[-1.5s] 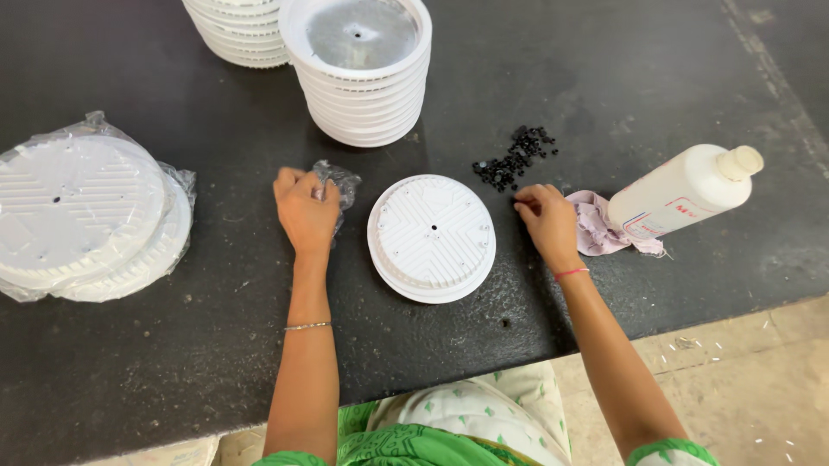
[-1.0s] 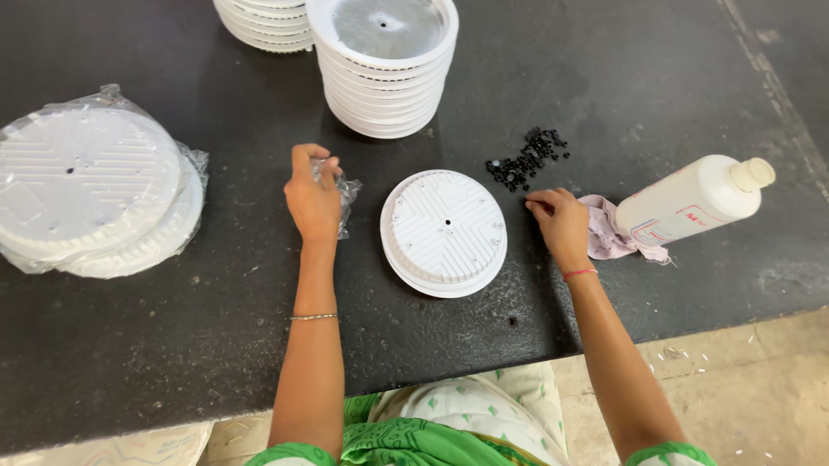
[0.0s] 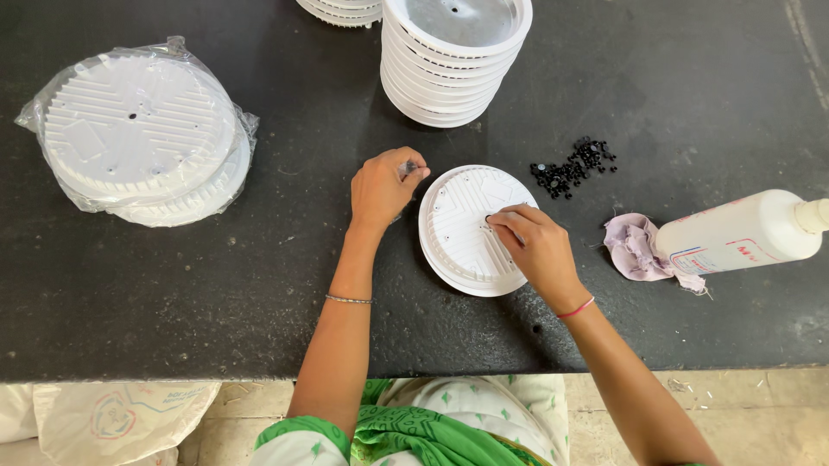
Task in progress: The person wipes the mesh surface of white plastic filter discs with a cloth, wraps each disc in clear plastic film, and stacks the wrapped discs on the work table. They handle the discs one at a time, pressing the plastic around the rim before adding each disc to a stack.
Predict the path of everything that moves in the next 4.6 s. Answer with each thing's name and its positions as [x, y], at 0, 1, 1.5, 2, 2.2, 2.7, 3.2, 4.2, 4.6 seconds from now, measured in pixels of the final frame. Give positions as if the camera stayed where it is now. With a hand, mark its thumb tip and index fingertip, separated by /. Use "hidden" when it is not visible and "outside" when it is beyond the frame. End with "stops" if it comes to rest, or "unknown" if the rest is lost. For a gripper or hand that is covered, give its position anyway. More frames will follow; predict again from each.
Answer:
white plastic disc: [481, 227] [481, 227] [481, 227] [564, 253] [634, 104] outside outside outside outside
stack of white plastic discs: [449, 58] [449, 58] [449, 58] [449, 58] [449, 58] [449, 58] [449, 58] outside outside
crumpled clear plastic wrap: [407, 171] [409, 170] [403, 213] [382, 204] [387, 200] [376, 201] [376, 200] [368, 191] [377, 195]
small black grommet: [488, 220] [486, 224] [486, 220] [561, 247] [598, 117] hidden hidden hidden hidden
left hand: [427, 171]/[419, 167] [425, 171]/[420, 167] [403, 187]/[428, 193] [383, 170]/[407, 154] [392, 169]/[412, 155] [387, 163]/[400, 151] [380, 163]/[394, 150] [374, 156]/[384, 145] [381, 163]/[393, 149]
right hand: [497, 228]/[492, 218] [525, 237]/[491, 226] [557, 229]/[548, 205] [635, 263]/[619, 254] [663, 170]/[668, 157] [477, 39]/[471, 21] [428, 130]/[409, 110] [482, 115]/[471, 81] [463, 77]/[467, 41]

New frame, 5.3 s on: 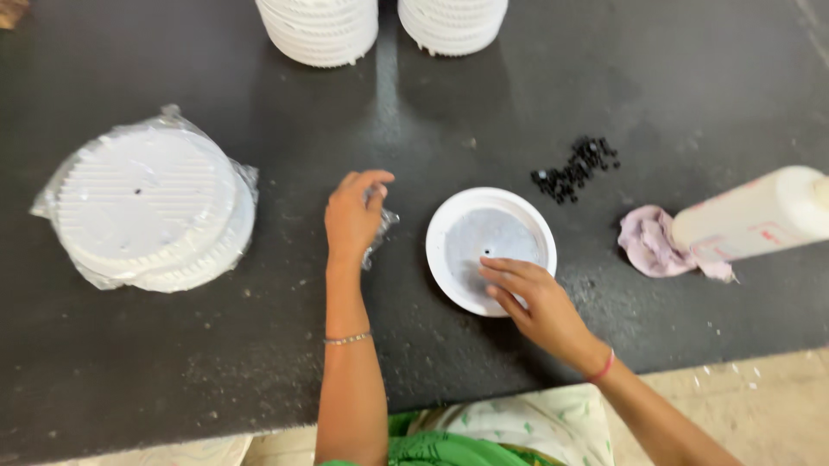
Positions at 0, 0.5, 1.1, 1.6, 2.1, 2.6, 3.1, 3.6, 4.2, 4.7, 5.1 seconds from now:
white plastic disc: [491, 250] [494, 253] [448, 243] [455, 244] [454, 245] [457, 244] [455, 244] [456, 244] [455, 244] [460, 242] [463, 235]
crumpled clear plastic wrap: [381, 225] [393, 224] [392, 273] [392, 273] [392, 273] [392, 273] [392, 273] [392, 273] [392, 273] [382, 251] [374, 234]
small black grommet: hidden hidden hidden [565, 206] [560, 218] [511, 220] [467, 238] [468, 239] [467, 243] [468, 242] [461, 244]
left hand: [381, 191]/[388, 179] [386, 189]/[394, 179] [402, 183]/[403, 207] [409, 188]/[404, 207] [410, 188]/[404, 208] [413, 186]/[406, 202] [416, 186]/[412, 202] [416, 187]/[412, 204] [418, 187]/[413, 202] [421, 183]/[414, 199] [410, 175]/[414, 181]
right hand: [491, 291]/[481, 269] [497, 317]/[486, 295] [535, 229]/[534, 217] [569, 206]/[571, 201] [572, 227]/[573, 218] [520, 229]/[521, 215] [472, 247]/[469, 234] [480, 254]/[471, 239] [494, 258]/[469, 246] [501, 248]/[484, 224] [522, 239]/[504, 223]

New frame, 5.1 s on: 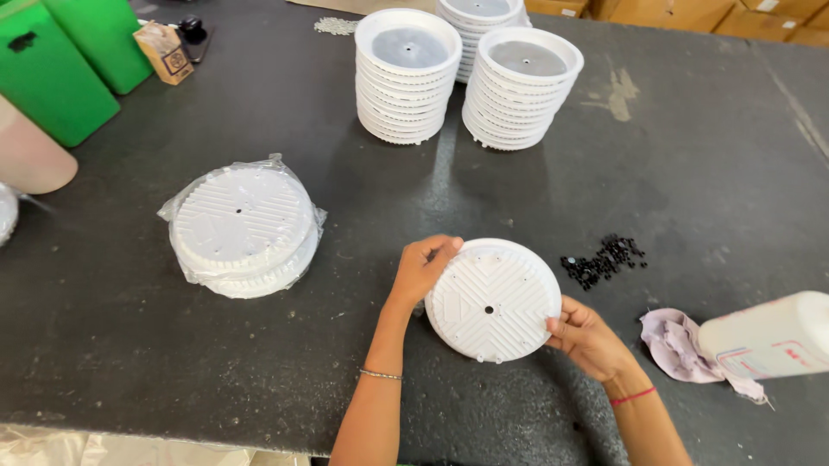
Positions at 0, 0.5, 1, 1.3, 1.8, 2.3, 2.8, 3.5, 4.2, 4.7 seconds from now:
white plastic disc: [492, 300] [551, 28] [540, 46] stops
white plastic disc: hidden hidden hidden hidden [261, 234] [338, 179] [448, 290] [521, 285] [501, 279] [495, 298]
white plastic disc: [242, 217] [242, 217] [242, 217] [242, 217] [247, 217] [333, 179] [476, 295] [552, 291] [540, 292] hidden
crumpled clear plastic wrap: [413, 283] [408, 262] [401, 247] [358, 232] [268, 309] [305, 280] [380, 298] [505, 329] [484, 320] [457, 329]
clear plastic bag: [241, 216] [241, 216] [241, 216] [241, 216] [248, 219] [333, 174] [469, 288] [540, 282] [519, 283] [511, 302]
left hand: [453, 240]/[454, 246] [403, 217]/[403, 217] [403, 206]/[401, 208] [360, 207]/[363, 210] [185, 266]/[171, 272] [307, 221]/[282, 195] [477, 268]/[446, 234] [530, 285]/[536, 258] [478, 245]/[476, 244] [500, 264]/[499, 262]
right hand: [547, 317]/[531, 300] [555, 70]/[548, 59] [536, 68]/[538, 57] [528, 72]/[529, 48] [308, 182]/[314, 184] [398, 186]/[397, 162] [495, 341]/[522, 265] [544, 286]/[546, 261] [580, 285]/[573, 276] [541, 300]/[538, 297]

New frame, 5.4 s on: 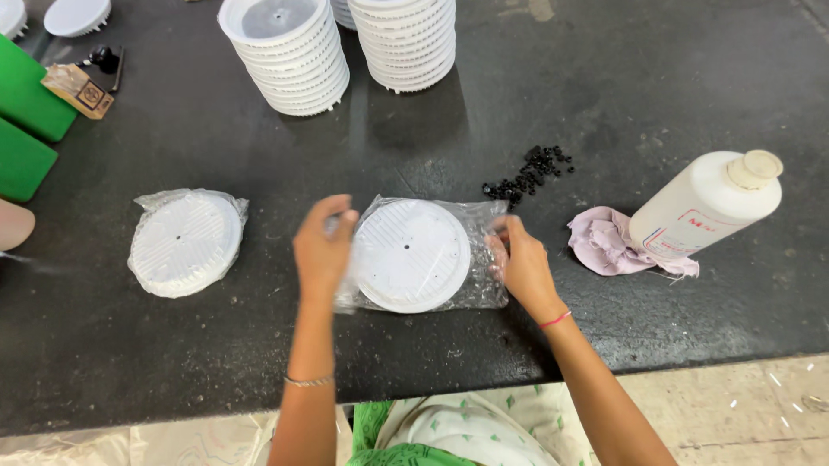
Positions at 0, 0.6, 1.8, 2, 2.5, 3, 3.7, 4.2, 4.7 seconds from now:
crumpled clear plastic wrap: [346, 293] [355, 278] hidden hidden hidden hidden hidden hidden hidden
clear plastic bag: [434, 254] [437, 252] [335, 249] stops
small black grommet: hidden hidden hidden hidden [513, 198] [493, 192] [427, 233] stops
left hand: [354, 218]/[347, 206] [378, 211]/[375, 215] [370, 217]/[360, 207] [358, 218]/[356, 218] [352, 214]/[357, 208] [370, 208]/[361, 213] stops
right hand: [484, 243]/[494, 220] [477, 246]/[494, 221] [472, 289]/[478, 282] [496, 256]/[495, 253] [512, 199]/[522, 194] [493, 194]/[495, 189] [429, 229]/[431, 228] [426, 230]/[425, 226] [426, 237]/[424, 231]

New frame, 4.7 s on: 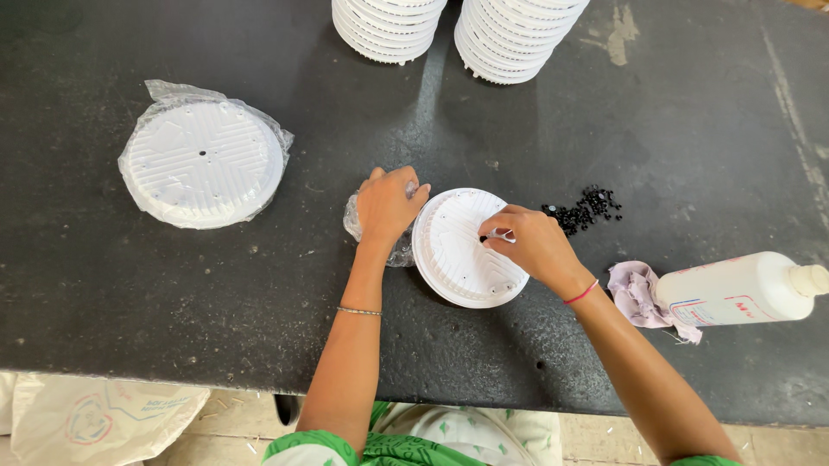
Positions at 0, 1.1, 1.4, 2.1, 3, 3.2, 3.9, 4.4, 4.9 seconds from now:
white plastic disc: [473, 245] [473, 245] [473, 245] [510, 271] [454, 125] stops
white plastic disc: hidden hidden hidden [468, 237] [468, 237] [468, 237] [494, 243] [494, 246] [496, 250]
clear plastic bag: [374, 227] [371, 228] [378, 230] [377, 237] [382, 239] [380, 239] [374, 244] [376, 242] [381, 245]
small black grommet: [483, 238] [481, 240] [493, 248] [514, 264] hidden hidden hidden hidden hidden
left hand: [426, 188]/[413, 191] [422, 196]/[410, 191] [428, 198]/[411, 194] [436, 215]/[409, 194] [423, 205]/[406, 195] [417, 204]/[405, 196] [416, 211]/[403, 200] [425, 214]/[403, 194] [429, 215]/[403, 200]
right hand: [486, 243]/[484, 236] [509, 267]/[484, 241] [496, 261]/[483, 247] [576, 280]/[559, 272] [479, 189]/[479, 173] [479, 263]/[481, 243] [456, 318]/[452, 291] stops

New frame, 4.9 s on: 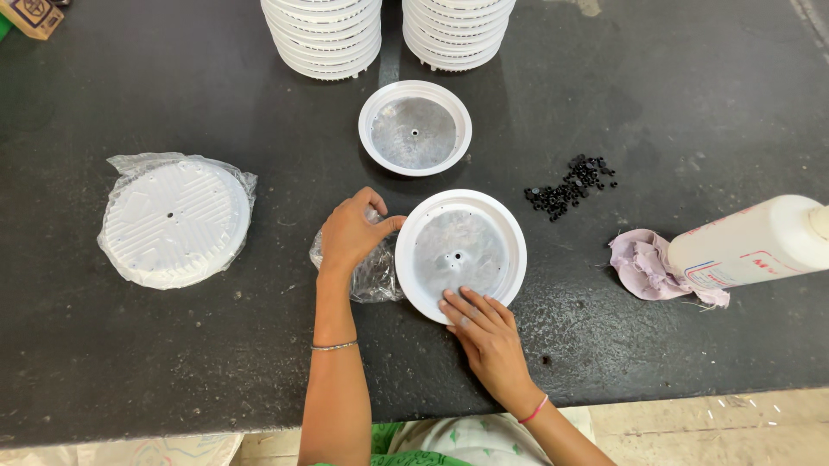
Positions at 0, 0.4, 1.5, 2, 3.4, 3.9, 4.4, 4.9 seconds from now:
white plastic disc: [460, 256] [469, 264] [480, 246] [474, 253] [483, 285] stops
clear plastic bag: [364, 264] [344, 239] outside hidden hidden hidden hidden hidden
pink cloth: [648, 265] [648, 265] hidden hidden [663, 276] [586, 315] [641, 329] outside
left hand: [406, 225]/[378, 214] [342, 199]/[323, 202] outside outside [592, 316]/[583, 279] [582, 296]/[564, 306] [585, 300]/[570, 259] [512, 273]/[501, 242]
right hand: [452, 330]/[442, 301] [455, 328]/[448, 302] [474, 301]/[477, 289] [466, 310]/[462, 292] [667, 293]/[670, 286] [647, 318]/[656, 291] [654, 305]/[658, 298] [791, 213]/[824, 198]

